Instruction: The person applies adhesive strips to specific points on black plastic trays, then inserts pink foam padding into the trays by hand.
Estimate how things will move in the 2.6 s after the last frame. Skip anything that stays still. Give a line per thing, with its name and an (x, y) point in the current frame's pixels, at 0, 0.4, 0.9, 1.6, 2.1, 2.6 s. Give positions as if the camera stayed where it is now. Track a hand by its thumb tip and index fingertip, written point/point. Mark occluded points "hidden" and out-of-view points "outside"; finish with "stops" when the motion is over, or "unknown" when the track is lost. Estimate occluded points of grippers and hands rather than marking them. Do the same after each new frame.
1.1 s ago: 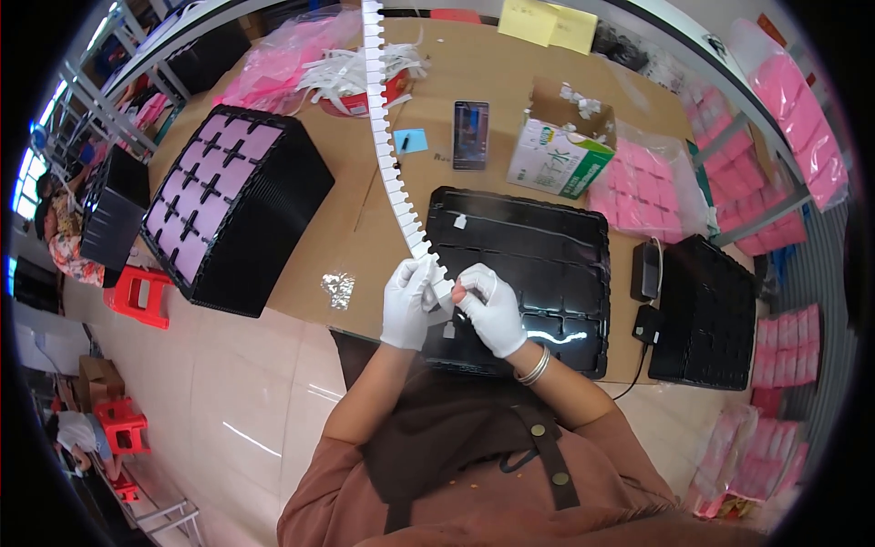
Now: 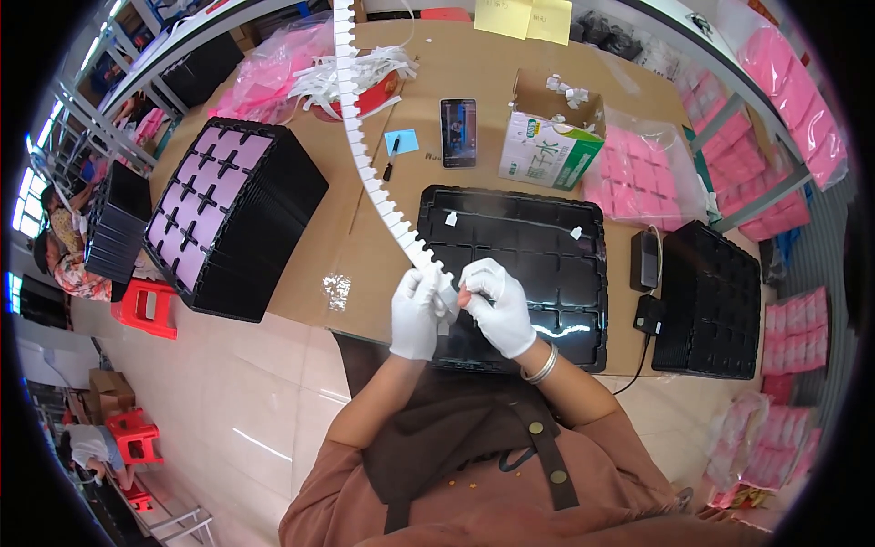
long white strip of adhesive tabs: (361, 157) (331, 169) (347, 175) (358, 180) (360, 185) (372, 180)
small white adhesive tab: (457, 291) (568, 335) (568, 335) (571, 335) (570, 340) hidden
left hand: (428, 269)/(435, 272) (385, 276)/(390, 278) (394, 282)/(399, 286) (404, 300)/(410, 303) (405, 302)/(409, 305) (414, 307)/(415, 310)
right hand: (466, 298)/(470, 295) (575, 331)/(579, 330) (575, 328)/(579, 329) (580, 332)/(582, 327) (584, 335)/(581, 334) (581, 228)/(582, 227)

